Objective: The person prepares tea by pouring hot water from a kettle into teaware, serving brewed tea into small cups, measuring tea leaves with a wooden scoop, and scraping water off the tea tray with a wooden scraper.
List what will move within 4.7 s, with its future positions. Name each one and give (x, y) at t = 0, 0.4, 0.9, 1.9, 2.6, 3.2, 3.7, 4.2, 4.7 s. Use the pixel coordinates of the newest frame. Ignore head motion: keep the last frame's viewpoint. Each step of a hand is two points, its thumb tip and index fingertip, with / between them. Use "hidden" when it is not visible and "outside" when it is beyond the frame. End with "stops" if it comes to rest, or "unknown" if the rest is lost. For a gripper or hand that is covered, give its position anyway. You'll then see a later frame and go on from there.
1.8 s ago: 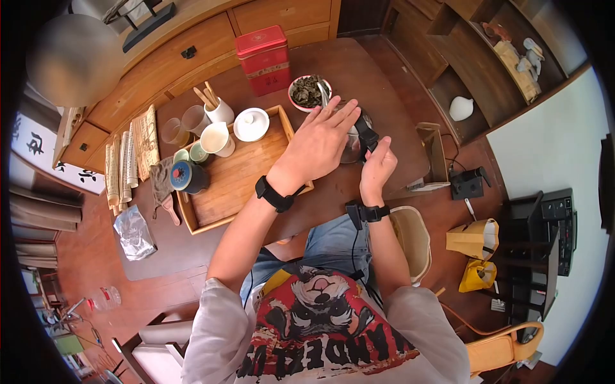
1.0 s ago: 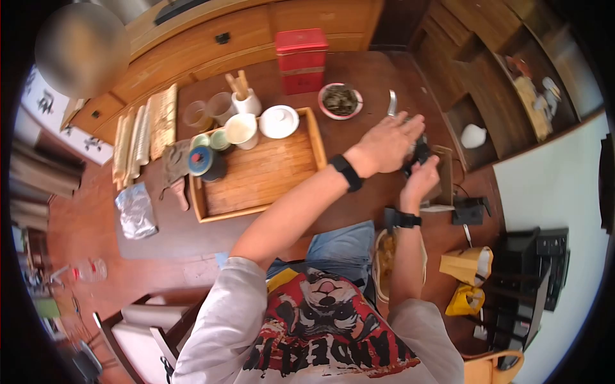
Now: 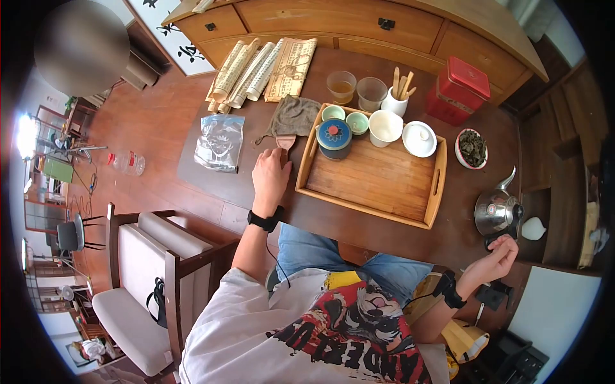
small wooden scraper: (284, 143) (272, 143) (254, 132) (244, 145) (397, 194) (454, 172) (442, 210) (453, 210) (452, 186)
left hand: (289, 164)/(281, 153) (267, 156)/(266, 155) (245, 138)/(245, 140) (237, 153)/(237, 154) (378, 200)/(383, 195) (439, 235)/(452, 217) (398, 215)/(404, 196) unknown
right hand: (510, 241)/(502, 239) (499, 231)/(491, 231) (487, 224)/(480, 224) (484, 224)/(476, 225) (435, 224)/(442, 212) (459, 179)/(459, 175) (446, 221)/(445, 211) (458, 219)/(458, 209) (460, 196)/(458, 187)

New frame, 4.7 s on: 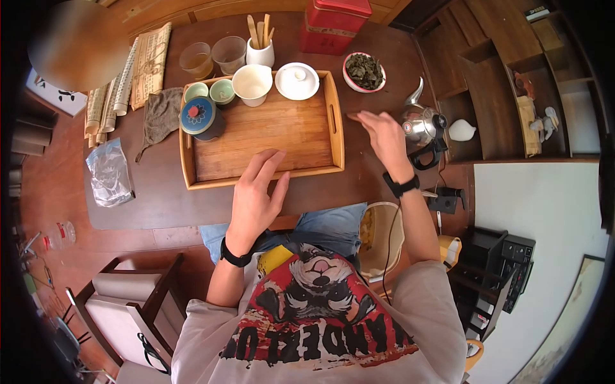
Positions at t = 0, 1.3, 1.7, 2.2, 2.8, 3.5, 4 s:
small wooden scraper: (354, 117) (370, 151) (371, 174) (369, 196) (385, 185) (404, 234) (338, 186)
left hand: (283, 175)/(282, 153) (292, 183)/(293, 161) (298, 187)/(302, 166) (305, 195)/(312, 175) (324, 203)/(332, 183) (318, 202)/(323, 180) (304, 207)/(305, 181)
right hand: (366, 124)/(360, 116) (381, 160)/(377, 150) (384, 181)/(377, 170) (392, 205)/(376, 194) (403, 190)/(392, 182) (411, 234)/(405, 228) (339, 194)/(347, 184)

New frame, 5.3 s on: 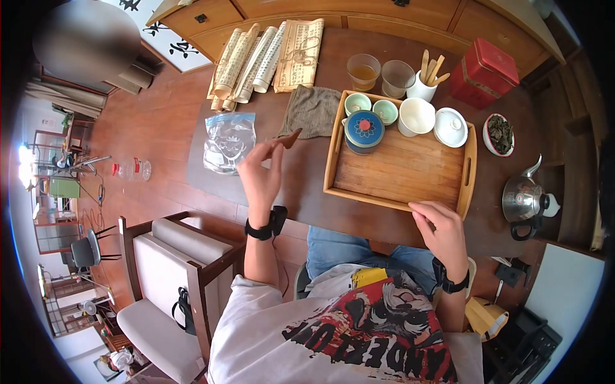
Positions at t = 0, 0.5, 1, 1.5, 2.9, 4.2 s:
small wooden scraper: (287, 140) (285, 125) (282, 134) (278, 145) (418, 191) (423, 67)
left hand: (279, 145)/(279, 140) (274, 115)/(275, 120) (303, 124)/(303, 122) (288, 140)/(288, 138) (399, 200)/(400, 190) (425, 74)/(428, 68)
right hand: (415, 214)/(414, 205) (416, 216)/(415, 207) (420, 224)/(418, 218) (435, 228)/(433, 221) (421, 183)/(431, 189) (510, 242)/(505, 246)

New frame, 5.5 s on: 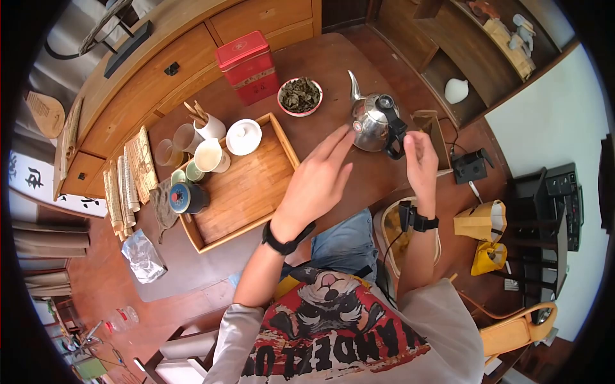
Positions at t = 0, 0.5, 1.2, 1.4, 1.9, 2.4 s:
stainless steel gooseneck kettle: (375, 122) (378, 124) (328, 132) (321, 134) (321, 137) (321, 140)
left hand: (349, 164)/(354, 134) (388, 136)/(389, 103) (349, 143)/(339, 109) (331, 143)/(327, 111) (318, 146)/(327, 118) (320, 155)/(325, 119)
right hand: (408, 136)/(410, 137) (414, 121)/(394, 127) (380, 115)/(359, 126) (369, 118)/(351, 135) (363, 125)/(349, 146) (366, 126)/(349, 144)

